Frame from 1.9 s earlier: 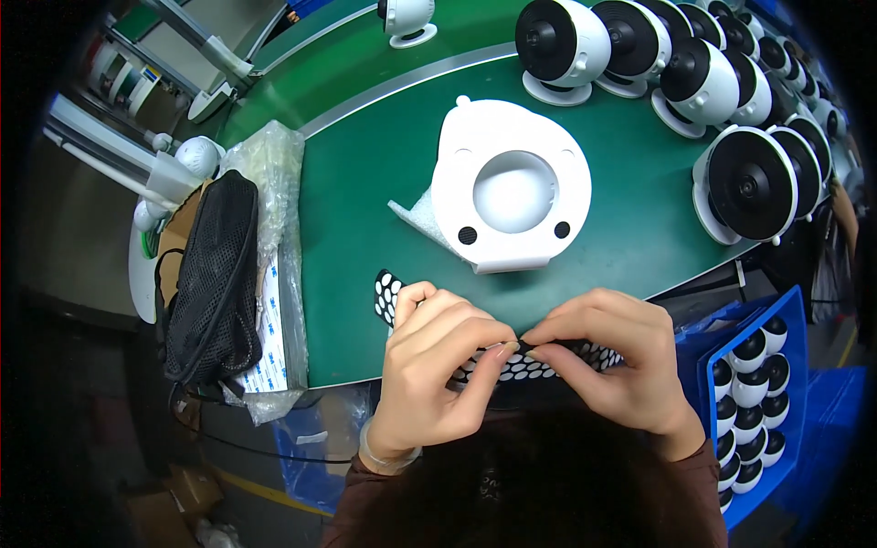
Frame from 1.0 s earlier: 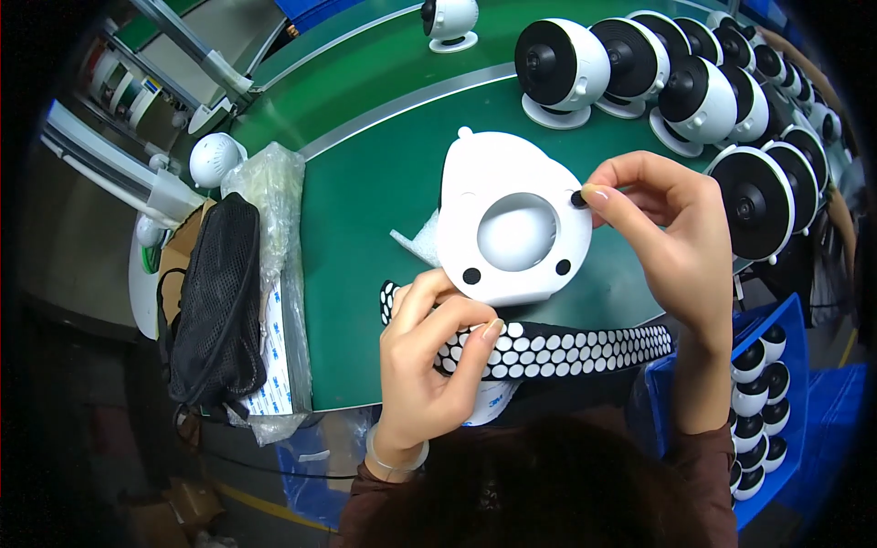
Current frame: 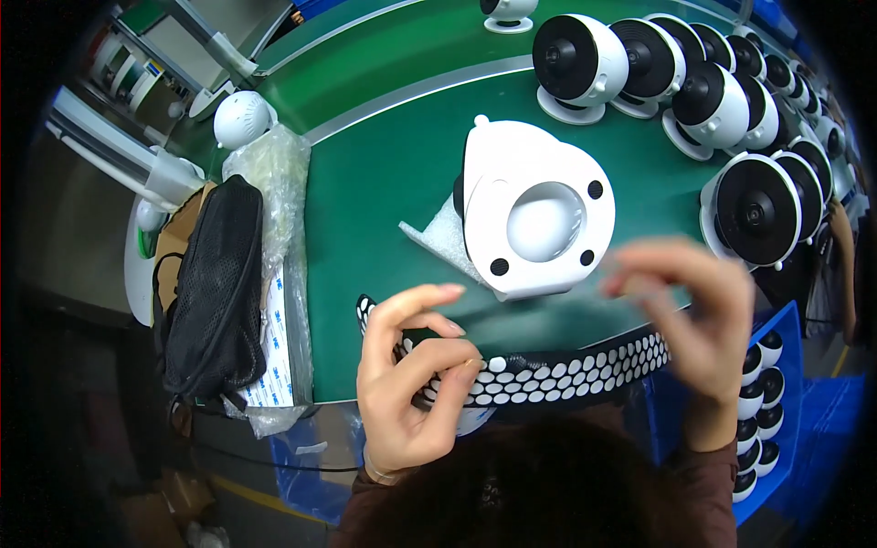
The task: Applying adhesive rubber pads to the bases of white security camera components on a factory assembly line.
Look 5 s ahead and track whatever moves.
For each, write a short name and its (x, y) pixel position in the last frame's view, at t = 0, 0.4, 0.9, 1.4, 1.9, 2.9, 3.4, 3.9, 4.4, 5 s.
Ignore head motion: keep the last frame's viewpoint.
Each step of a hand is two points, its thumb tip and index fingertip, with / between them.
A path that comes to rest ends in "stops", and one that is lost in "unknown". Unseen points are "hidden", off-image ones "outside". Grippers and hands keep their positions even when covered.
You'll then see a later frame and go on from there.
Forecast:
white round camera unit: (537, 207) (537, 207) (537, 207) (530, 211) (521, 209) (404, 14) (468, 8) (478, 9) (617, 2) (617, 2)
white round camera unit: (244, 121) (244, 121) (244, 121) (244, 121) (244, 121) (244, 121) (244, 121) (244, 121) (244, 121) (507, 132)
black strip of adhesive pads: (518, 382) (525, 382) (533, 386) (540, 339) (543, 336) (485, 388) (489, 386) (491, 383) (479, 376) (480, 369)
left hand: (472, 353)/(472, 349) (498, 373)/(500, 369) (503, 371)/(507, 373) (503, 316)/(502, 313) (513, 316)/(511, 314) (457, 376)/(457, 379) (475, 381)/(472, 379) (475, 380)/(471, 376) (468, 369)/(463, 365) (453, 352)/(455, 350)
right hand: (622, 282)/(607, 260) (549, 376)/(542, 359) (553, 370)/(555, 365) (544, 188)/(547, 177) (524, 184)/(536, 180) (459, 40)/(460, 39) (497, 49)/(494, 42) outside (392, 56)/outside (525, 84)/(521, 110)

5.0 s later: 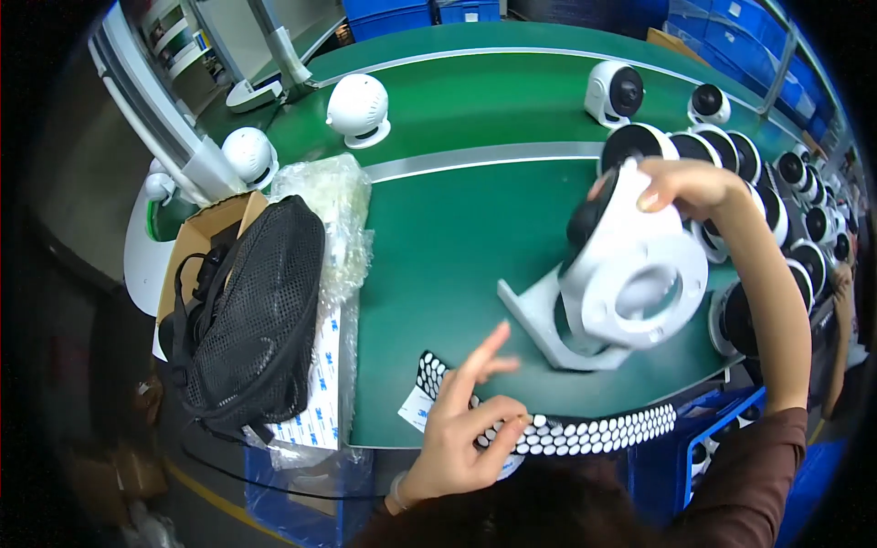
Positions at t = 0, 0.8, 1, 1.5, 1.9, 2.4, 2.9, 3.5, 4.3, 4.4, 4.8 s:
white round camera unit: (633, 260) (587, 317) (573, 316) (573, 316) (573, 316) (589, 309) (604, 309) (593, 322) (593, 322) (593, 322) (604, 317)
black strip of adhesive pads: (541, 436) (576, 424) (548, 454) (563, 454) (567, 455) (572, 416) (576, 416) (561, 451) (588, 445) (587, 447) (588, 414)
left hand: (519, 419)/(519, 418) (548, 409)/(545, 408) (517, 442)/(518, 439) (537, 450)/(547, 442) (547, 449)/(552, 449) (563, 407)/(564, 396) (576, 406)/(579, 396) (529, 445)/(546, 432) (561, 440)/(576, 438) (559, 441)/(574, 440) (565, 402)/(569, 395)
right hand: (624, 197)/(600, 208) (605, 229)/(584, 232) (653, 358)/(651, 345) (577, 450)/(582, 437) (585, 441)/(589, 434) (591, 378)/(597, 372) (595, 370)/(603, 369) (613, 442)/(602, 427) (603, 442)/(608, 431) (604, 442)/(610, 430) (654, 364)/(655, 356)

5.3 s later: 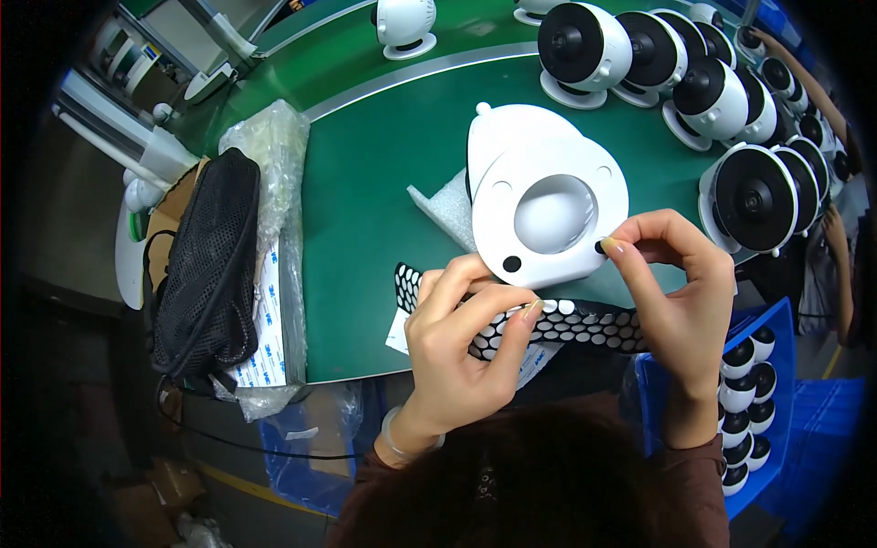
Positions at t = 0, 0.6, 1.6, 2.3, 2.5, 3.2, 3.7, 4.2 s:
black strip of adhesive pads: (548, 322) (524, 359) (523, 370) (543, 389) (547, 387) (515, 343) (537, 333) (529, 356)
black round rubber pad: hidden hidden hidden hidden hidden (634, 215) (595, 179) (595, 176)
left hand: (527, 309)/(527, 301) (480, 356)/(495, 346) (475, 372)/(490, 354) (516, 372)/(524, 373) (520, 374)/(534, 372) (490, 328)/(489, 313) (516, 317)/(514, 306) (503, 348)/(504, 337)
right hand: (613, 242)/(619, 240) (588, 366)/(572, 334) (584, 379)/(569, 352) (576, 381)/(574, 358) (571, 372)/(573, 357) (653, 220)/(652, 215) (615, 176)/(618, 175) (659, 173)/(652, 134)

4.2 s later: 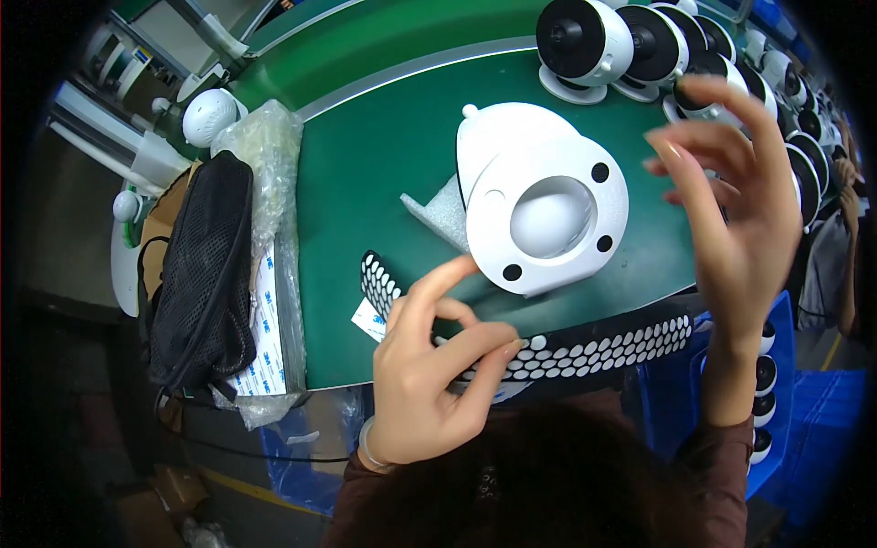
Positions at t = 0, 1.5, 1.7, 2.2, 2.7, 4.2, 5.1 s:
white round camera unit: (543, 199) (533, 194) (527, 199) (524, 196) (386, 25) outside outside
white round camera unit: (214, 118) (214, 118) (214, 118) (214, 118) (214, 118) (364, 13) (534, 180)
black strip of adhesive pads: (532, 359) (529, 313) (527, 315) (539, 312) (476, 365) (460, 340) (521, 310)
left hand: (505, 352)/(506, 341) (500, 292)/(495, 280) (506, 294)/(502, 285) (508, 293)/(504, 285) (446, 362)/(450, 345) (439, 330)/(444, 315) (492, 295)/(493, 284)
right hand: (665, 170)/(658, 129) (540, 190)/(545, 180) (534, 191)/(541, 186) (514, 184)/(508, 141) (397, 16)/(401, 9) (364, 46)/outside (534, 98)/(554, 129)

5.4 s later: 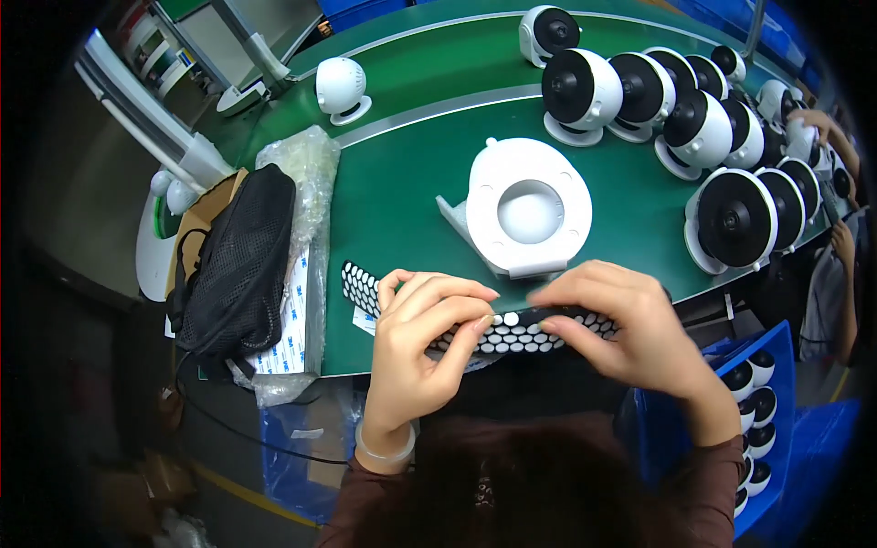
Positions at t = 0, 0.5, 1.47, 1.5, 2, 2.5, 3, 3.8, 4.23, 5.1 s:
white round camera unit: (528, 207) (528, 207) (528, 207) (528, 207) (524, 200) (523, 197) (512, 218) (505, 199) stops
black strip of adhesive pads: (507, 332) (523, 347) (523, 337) (523, 335) (519, 307) (521, 310) (532, 333) (523, 345) (525, 344) (517, 296)
black round rubber pad: hidden hidden hidden hidden (504, 253) (499, 249) (481, 243) stops
left hand: (477, 322)/(480, 315) (505, 334)/(505, 333) (507, 319)/(499, 322) (507, 316)/(499, 319) (538, 294)/(535, 279) (541, 295)/(543, 282) (536, 334)/(532, 319) (505, 334)/(505, 329) (509, 328)/(506, 328) (508, 290)/(506, 280)
right hand: (560, 312)/(554, 296) (555, 330)/(554, 316) (548, 323)/(550, 310) (546, 321)/(551, 307) (528, 248)/(530, 239) (524, 242)/(528, 239) (583, 267)/(571, 242) (555, 330)/(552, 315) (557, 326)/(558, 314) (589, 220)/(590, 219)

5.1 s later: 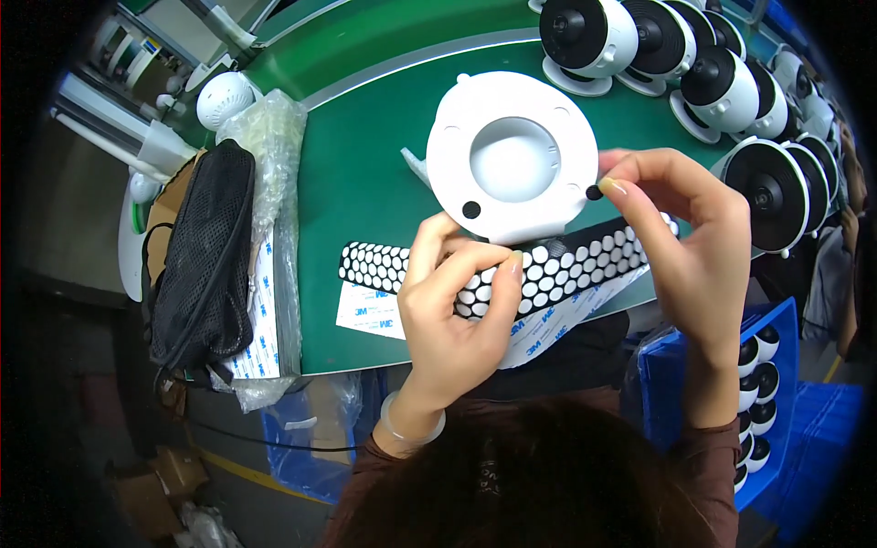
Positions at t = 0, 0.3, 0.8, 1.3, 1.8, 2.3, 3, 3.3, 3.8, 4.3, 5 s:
black strip of adhesive pads: (523, 278) (520, 278) (522, 278) (510, 318) (544, 322) (546, 316) (536, 313) (537, 301) (521, 279) (517, 278) (516, 319)
black round rubber pad: hidden hidden hidden hidden hidden hidden hidden hidden (582, 124) (570, 123) (562, 120)
left hand: (512, 271)/(510, 259) (523, 267)/(517, 258) (526, 272)/(519, 260) (492, 317)/(494, 296) (518, 309)/(527, 301) (525, 296)/(529, 301) (515, 294)/(516, 301) (511, 285)/(509, 287) (510, 259)/(502, 258) (510, 258)/(501, 258) (498, 309)/(494, 297)
right hand: (618, 188)/(618, 186) (597, 188)/(599, 185) (601, 185)/(604, 181) (629, 248)/(623, 203) (575, 308)/(581, 291) (580, 298)/(584, 279) (575, 289)/(580, 282) (575, 293)/(583, 285) (594, 116)/(593, 114) (582, 114)/(589, 113) (575, 302)/(564, 282)

